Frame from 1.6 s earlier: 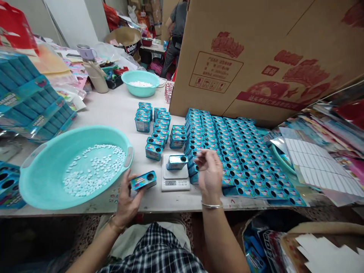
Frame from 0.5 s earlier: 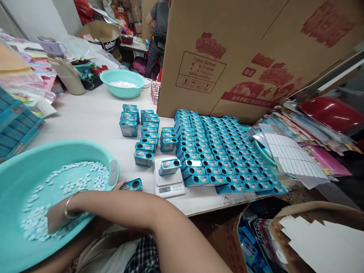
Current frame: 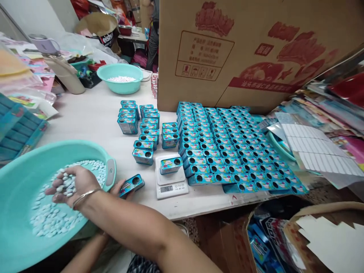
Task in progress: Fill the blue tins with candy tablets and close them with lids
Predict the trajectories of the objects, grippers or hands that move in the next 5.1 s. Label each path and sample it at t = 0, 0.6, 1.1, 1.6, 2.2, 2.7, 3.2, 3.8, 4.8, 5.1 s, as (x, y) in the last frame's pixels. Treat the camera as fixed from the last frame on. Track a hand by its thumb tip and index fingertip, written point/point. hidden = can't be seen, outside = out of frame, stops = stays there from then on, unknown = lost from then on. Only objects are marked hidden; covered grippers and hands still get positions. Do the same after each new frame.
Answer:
blue candy tin: (171, 165) (171, 165) (171, 165) (175, 163) (170, 164) (170, 164) (172, 164) (173, 164) (171, 143) (171, 146)
handful of pale candy tablets: hidden (168, 150) (195, 152) (186, 152) (212, 153) (206, 153) (193, 151) (218, 157) (225, 173) (197, 168)
left hand: (130, 187)/(123, 178) (133, 214)/(110, 201) (176, 174)/(172, 154) (179, 166)/(177, 157) (167, 167)/(162, 151) (158, 165)/(160, 157) (166, 163)/(168, 162) (171, 160)/(169, 163) (174, 154)/(168, 131) (120, 205)/(103, 179)

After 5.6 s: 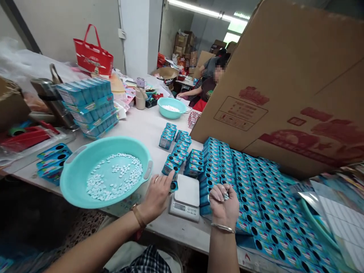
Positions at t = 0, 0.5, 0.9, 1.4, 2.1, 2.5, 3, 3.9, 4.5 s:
blue candy tin: (172, 186) (194, 183) (194, 183) (196, 181) (197, 182) (195, 178) (194, 179) (198, 183) (191, 184)
handful of pale candy tablets: (225, 196) (231, 197) (225, 189) (213, 180) (215, 176) hidden hidden hidden hidden
left hand: (165, 191)/(175, 171) (189, 183)/(186, 160) (173, 192)/(170, 176) (196, 191)/(199, 174) (199, 188)/(200, 175) (183, 180)/(183, 167) (189, 181)/(192, 175) (200, 177)/(202, 178) (186, 177)/(188, 174)
right hand: (226, 184)/(228, 190) (239, 189)/(236, 190) (228, 179)/(227, 182) (218, 169)/(216, 171) (219, 167)/(217, 169) (230, 174)/(229, 176) (228, 169)/(221, 173) unknown

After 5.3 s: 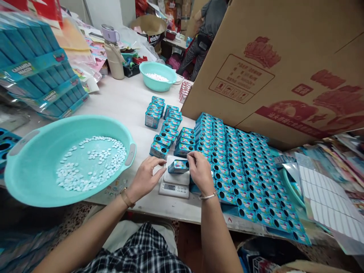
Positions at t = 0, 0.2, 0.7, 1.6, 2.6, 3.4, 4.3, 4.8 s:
blue candy tin: (179, 166) (179, 166) (179, 166) (179, 166) (179, 166) (183, 165) (185, 164) (160, 159)
left hand: (165, 168)/(167, 164) (165, 170)/(167, 165) (164, 170)/(166, 166) (94, 208)/(92, 199) (114, 201)/(112, 196) (185, 170)/(188, 160) (189, 172)/(193, 157) (152, 164)/(159, 161)
right hand: (191, 156)/(187, 159) (190, 158)/(188, 161) (199, 159)/(192, 156) (80, 186)/(85, 181) (114, 145)/(119, 150) (198, 157)/(198, 161) (225, 172)/(227, 176) (213, 169)/(216, 172)

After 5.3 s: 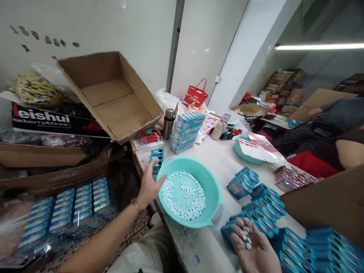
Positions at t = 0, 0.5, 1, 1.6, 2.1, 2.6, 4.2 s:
blue candy tin: hidden (154, 163) (138, 191) (157, 179) (174, 190) (153, 177) (179, 176)
blue candy tin: hidden (154, 157) (151, 184) (170, 179) (186, 179) (165, 172) (180, 169)
left hand: (172, 181)/(165, 164) (157, 167)/(150, 154) (140, 182)/(143, 178) (163, 171)/(164, 167) (178, 178)/(175, 168) (157, 169)/(156, 166) (180, 180)/(182, 164)
right hand: (246, 222)/(244, 220) (180, 169)/(180, 172) (173, 204)/(172, 203) (186, 174)/(191, 176) unknown

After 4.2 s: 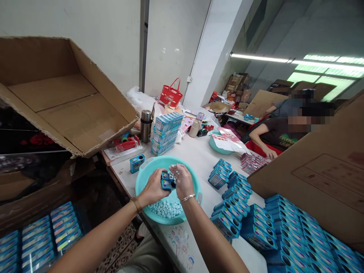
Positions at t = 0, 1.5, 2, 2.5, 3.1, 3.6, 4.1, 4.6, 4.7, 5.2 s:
blue candy tin: (167, 185) (165, 176) (179, 175) (158, 175) (163, 190) (163, 189) (163, 188) (166, 190) (165, 192) (145, 182)
blue candy tin: (167, 177) (163, 166) (175, 166) (156, 166) (162, 180) (164, 179) (164, 180) (166, 181) (165, 183) (145, 173)
left hand: (169, 189)/(169, 172) (171, 182)/(161, 162) (186, 179)/(172, 160) (165, 179)/(153, 163) (161, 195)/(162, 176) (165, 194)/(166, 175) (167, 195)/(166, 176) (169, 198)/(167, 177) (166, 200)/(164, 178) (152, 185)/(144, 171)
right hand: (178, 165)/(178, 167) (174, 189)/(176, 185) unknown

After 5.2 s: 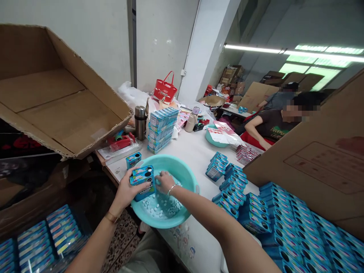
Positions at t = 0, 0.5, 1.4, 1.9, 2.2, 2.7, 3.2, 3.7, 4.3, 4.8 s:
blue candy tin: (142, 180) (146, 172) (172, 174) (154, 174) (149, 182) (159, 185) (164, 186) (166, 188) (169, 190) (260, 248)
blue candy tin: (142, 171) (144, 162) (169, 162) (154, 163) (151, 172) (160, 176) (165, 177) (168, 178) (172, 180) (265, 233)
left hand: (150, 183)/(141, 169) (156, 173)/(143, 159) (181, 176)/(164, 158) (163, 176)/(152, 157) (153, 187)/(150, 168) (161, 191)/(160, 171) (166, 193)/(166, 172) (171, 197)/(167, 174) (177, 200)/(172, 174) (275, 271)/(256, 216)
right hand: (156, 187)/(157, 181) (145, 189)/(147, 195) unknown

